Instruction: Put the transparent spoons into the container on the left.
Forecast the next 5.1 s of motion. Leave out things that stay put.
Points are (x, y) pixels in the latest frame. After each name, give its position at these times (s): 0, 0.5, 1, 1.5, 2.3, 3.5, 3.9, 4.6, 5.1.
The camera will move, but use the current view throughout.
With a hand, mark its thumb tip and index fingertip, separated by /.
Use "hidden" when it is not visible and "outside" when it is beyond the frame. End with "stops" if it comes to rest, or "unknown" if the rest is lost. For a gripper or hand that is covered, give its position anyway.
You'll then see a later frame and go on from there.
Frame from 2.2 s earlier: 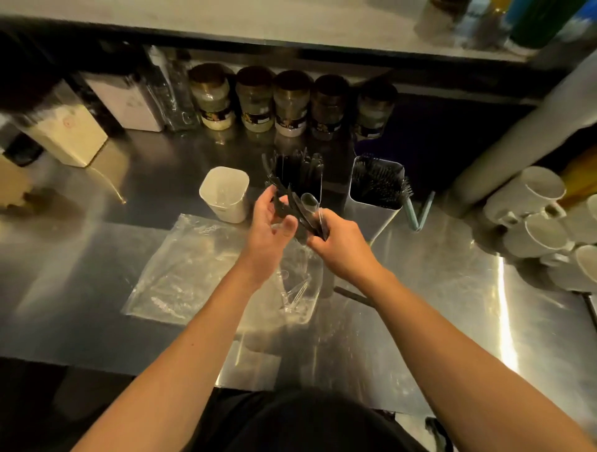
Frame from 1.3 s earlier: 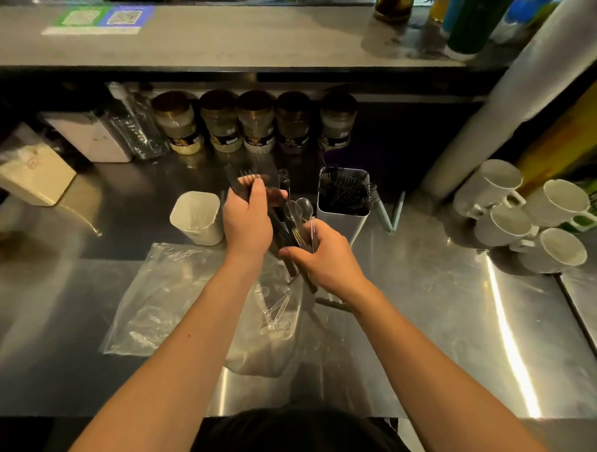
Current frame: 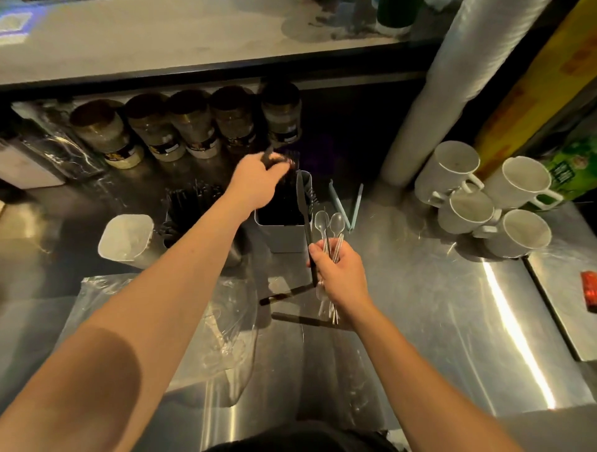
bunch of black plastic forks: (276, 162) (228, 139) (243, 151) hidden hidden hidden hidden hidden hidden
black plastic knife: (307, 224) (317, 222) (319, 220) (319, 218) (288, 213) (190, 234) (163, 191) hidden hidden
bunch of transparent spoons: (330, 239) (339, 238) (342, 237) (341, 235) (314, 226) (225, 237) (250, 239) (240, 221) (183, 225)
left hand: (284, 160)/(290, 161) (254, 126)/(256, 111) (237, 138)/(241, 126) (278, 152)/(284, 141) (280, 175)/(283, 162) (185, 211)/(181, 200) (119, 153)/(110, 145) (149, 242)/(179, 236) (103, 254)/(121, 240)
right hand: (313, 245)/(312, 250) (320, 242)/(319, 247) (323, 240)/(321, 244) (323, 237)/(320, 241) (293, 234)/(294, 237) (193, 258)/(200, 264) (222, 247)/(220, 256) (208, 210)/(202, 225) (143, 227)/(144, 231)

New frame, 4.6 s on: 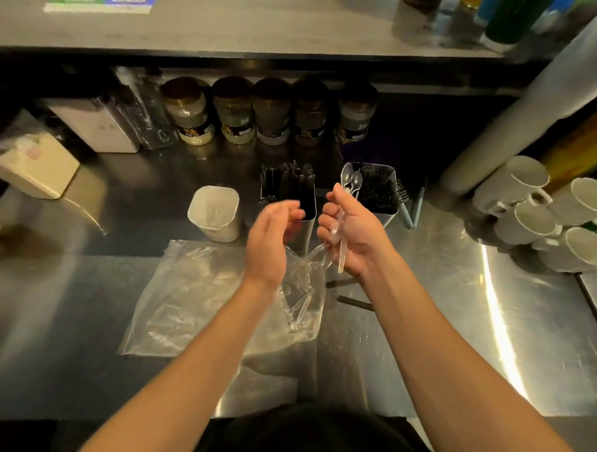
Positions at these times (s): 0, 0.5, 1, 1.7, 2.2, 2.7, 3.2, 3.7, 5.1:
bunch of transparent spoons: (347, 200) (295, 197) (233, 161) (215, 187) (212, 197) (210, 208) stops
black plastic knife: (359, 304) (359, 304) (359, 304) (359, 304) (359, 304) (359, 304) (390, 312) (393, 280) (294, 166)
black plastic knife: (345, 282) (345, 282) (345, 282) (345, 282) (345, 282) (345, 282) (367, 278) (374, 272) (289, 168)
left hand: (285, 206)/(301, 206) (238, 213)/(251, 203) (184, 181)/(196, 172) (178, 154)/(206, 155) (189, 162)/(206, 160) (224, 211)/(238, 209) (334, 288)/(337, 273) (342, 300)/(345, 289) (284, 197)/(281, 173)
right hand: (331, 186)/(327, 198) (269, 193)/(271, 197) (200, 170)/(194, 173) (185, 170)/(193, 172) (195, 180)/(190, 188) (233, 220)/(224, 222) (362, 299)/(362, 288) (369, 298)/(373, 296) (284, 184)/(297, 164)

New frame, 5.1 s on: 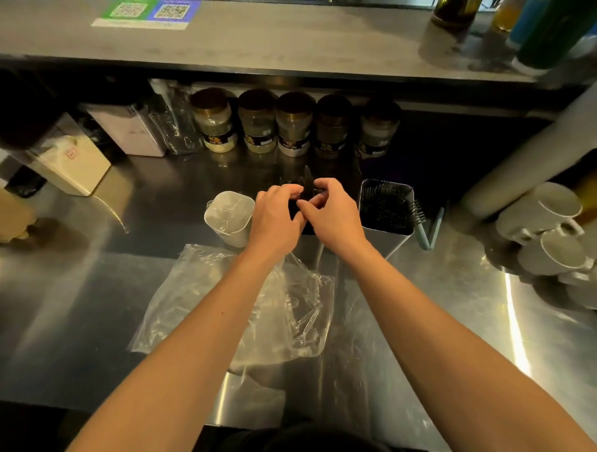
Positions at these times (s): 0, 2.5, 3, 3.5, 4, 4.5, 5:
clear plastic bag: (252, 308) (229, 294) (221, 294) (223, 291) (217, 293) (223, 291) (221, 295)
bunch of transparent spoons: (308, 315) hidden hidden hidden hidden hidden (255, 298)
left hand: (300, 211)/(298, 187) (141, 312)/(147, 315) (140, 283)/(145, 283) (136, 291)/(136, 277) (194, 306)/(187, 286) stops

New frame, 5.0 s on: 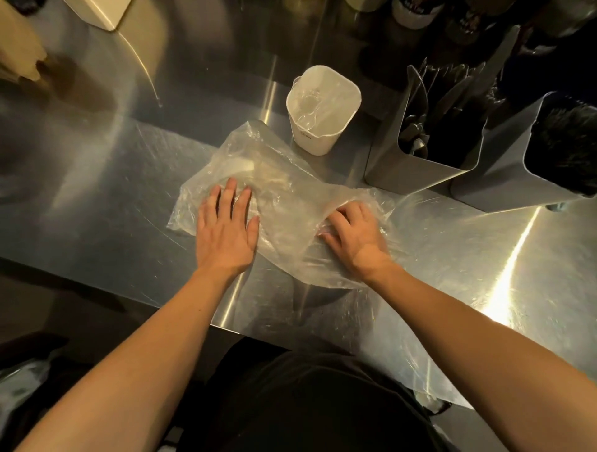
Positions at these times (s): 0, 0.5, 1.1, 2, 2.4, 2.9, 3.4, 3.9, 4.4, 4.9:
clear plastic bag: (280, 210) (282, 205) (290, 212) (300, 216) (301, 215) (320, 224) (312, 221) (304, 221) (306, 228) (306, 228)
bunch of transparent spoons: (334, 228) (338, 232) (367, 228) (390, 246) (408, 258) (421, 262) (435, 271) (428, 278) (464, 226) (375, 147)
left hand: (253, 215)/(243, 188) (253, 216)/(242, 189) (330, 231)/(321, 202) (366, 241)/(370, 199) (369, 238)/(364, 201) (393, 238)/(412, 232) (373, 259)/(394, 230) (374, 241)/(380, 234) (433, 200)/(440, 207) (361, 115)/(361, 122)
right hand: (325, 234)/(329, 217) (332, 222)/(339, 220) (361, 230)/(375, 234) (406, 255)/(413, 243) (418, 262)/(435, 254) (432, 276)/(449, 274) (446, 291)/(461, 296) (440, 301)/(459, 309) (454, 253)/(457, 266) (349, 174)/(362, 187)

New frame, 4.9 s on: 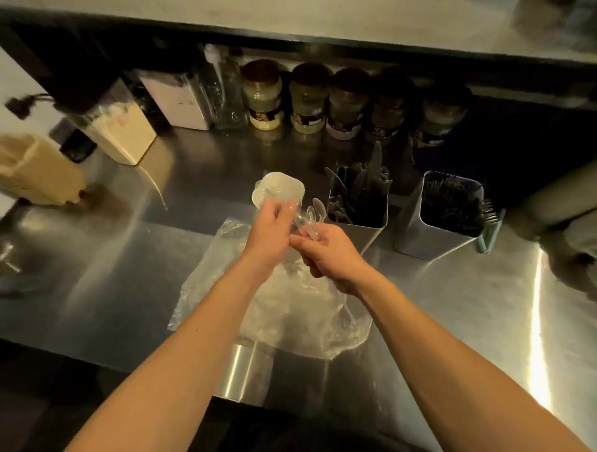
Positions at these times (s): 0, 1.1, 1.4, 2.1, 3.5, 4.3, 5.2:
bunch of transparent spoons: (311, 220) (284, 167) (277, 169) hidden (279, 195) stops
left hand: (292, 201)/(295, 205) (258, 152)/(278, 155) (255, 146)/(280, 149) (263, 158)/(280, 157) (266, 263)/(261, 258) (265, 233)/(260, 227) (254, 279)/(256, 276)
right hand: (288, 239)/(297, 247) (270, 154)/(277, 171) (263, 155)/(271, 162) (279, 168)/(280, 168) (280, 257)/(288, 252) (287, 267)/(278, 253) (285, 261)/(283, 263)

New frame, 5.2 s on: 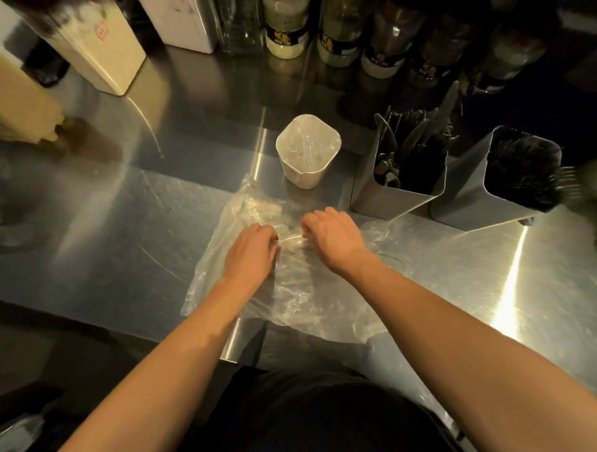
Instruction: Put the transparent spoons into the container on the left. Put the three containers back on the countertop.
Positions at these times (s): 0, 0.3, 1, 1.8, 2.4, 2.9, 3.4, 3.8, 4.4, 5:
small white plastic container: (308, 150) (308, 150) (308, 150) (308, 150) (308, 150) (308, 150) (308, 150) (308, 150) (320, 140) outside
gray container of black knives: (403, 166) (403, 166) (403, 166) (403, 166) (403, 166) (403, 166) (403, 166) (403, 166) (397, 155) outside
clear plastic bag: (289, 270) (292, 270) (292, 268) (302, 257) stops
single transparent spoon: (291, 239) (300, 233) (317, 186) (293, 106) (312, 136) hidden hidden hidden hidden hidden
left hand: (273, 244)/(275, 240) (283, 245)/(288, 219) (299, 242)/(298, 242) (290, 96)/(290, 68) (312, 126)/(309, 123) (320, 144)/(315, 130) (318, 142)/(326, 110) (332, 150)/(323, 118) (336, 163)/(317, 111) outside
right hand: (310, 225)/(307, 227) (322, 228)/(318, 231) (324, 195)/(323, 205) (315, 117)/(319, 96) (326, 132)/(323, 113) (312, 125)/(316, 107) (296, 140)/(302, 114) (336, 190)/(345, 163) (368, 162)/(425, 157) outside

